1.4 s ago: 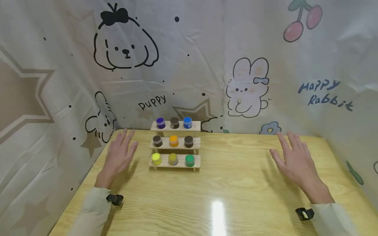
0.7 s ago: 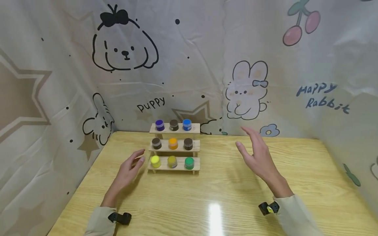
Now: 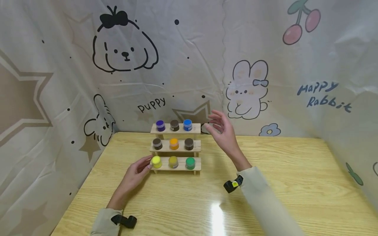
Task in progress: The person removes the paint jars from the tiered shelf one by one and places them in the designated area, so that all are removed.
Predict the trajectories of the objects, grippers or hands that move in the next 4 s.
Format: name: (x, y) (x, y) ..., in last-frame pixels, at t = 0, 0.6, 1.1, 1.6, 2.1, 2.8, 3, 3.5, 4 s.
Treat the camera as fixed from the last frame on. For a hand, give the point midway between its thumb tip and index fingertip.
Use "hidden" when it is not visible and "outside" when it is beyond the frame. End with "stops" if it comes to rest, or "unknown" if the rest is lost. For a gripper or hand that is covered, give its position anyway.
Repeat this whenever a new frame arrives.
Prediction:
blue paint jar: (188, 125) (188, 125) (187, 124) (190, 124) (199, 123) (215, 130) (217, 132) (217, 139) (217, 144)
right hand: (208, 118) (191, 120) (187, 123) (190, 122) (198, 121) (215, 128) (216, 130) (216, 136) (216, 141)

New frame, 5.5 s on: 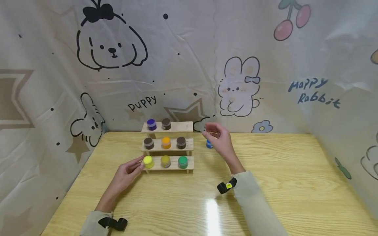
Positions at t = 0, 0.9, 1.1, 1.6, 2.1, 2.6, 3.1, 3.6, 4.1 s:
brown paint jar: (166, 124) (166, 124) (166, 124) (166, 124) (166, 124) (173, 124) (183, 125) (194, 129) (208, 131)
right hand: (204, 129) (172, 120) (169, 120) (166, 123) (167, 123) (172, 123) (183, 124) (193, 128) (208, 130)

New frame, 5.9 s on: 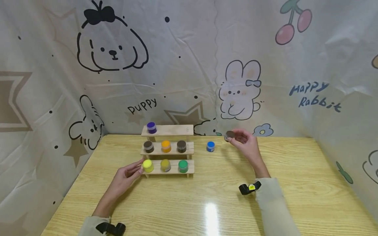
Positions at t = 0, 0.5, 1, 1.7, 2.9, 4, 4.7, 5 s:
brown paint jar: (229, 136) (228, 141) (226, 145) (226, 146) hidden (225, 147) stops
right hand: (229, 135) (227, 140) (226, 144) (226, 143) (208, 134) (159, 123) (151, 125) (151, 126)

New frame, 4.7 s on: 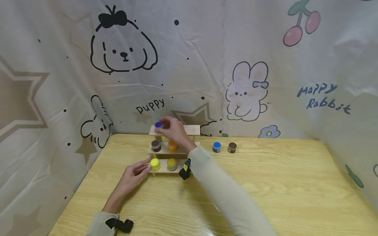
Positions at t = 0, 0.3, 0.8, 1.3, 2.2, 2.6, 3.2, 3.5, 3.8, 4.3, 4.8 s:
purple paint jar: (159, 127) (159, 127) (161, 127) (165, 127) (191, 128) (203, 128) (222, 131) (232, 133) (245, 133) (255, 136) (252, 142)
right hand: (158, 125) (159, 125) (161, 125) (165, 126) (191, 126) (203, 127) (222, 130) (232, 131) (244, 131) (254, 135) (251, 141)

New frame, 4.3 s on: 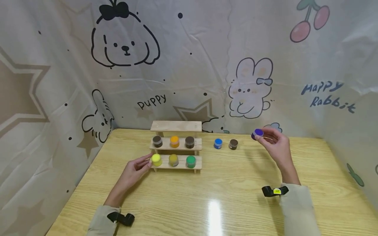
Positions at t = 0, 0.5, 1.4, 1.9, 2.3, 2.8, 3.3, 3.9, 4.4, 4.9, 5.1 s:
purple paint jar: (258, 134) (255, 140) (251, 145) stops
right hand: (256, 132) (253, 138) (250, 142) (252, 140) (254, 133) (241, 130) (220, 137) (196, 139) (190, 140) stops

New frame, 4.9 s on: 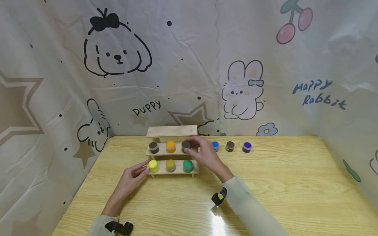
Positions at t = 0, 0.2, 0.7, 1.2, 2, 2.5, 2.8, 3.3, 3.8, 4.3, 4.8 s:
dark brown paint jar: (186, 146) (187, 147) (193, 149) (202, 153) (215, 154) (217, 157) stops
right hand: (185, 144) (186, 145) (192, 147) (201, 151) (214, 152) (216, 155) (215, 157) (215, 157) (215, 154) (205, 147) (183, 143)

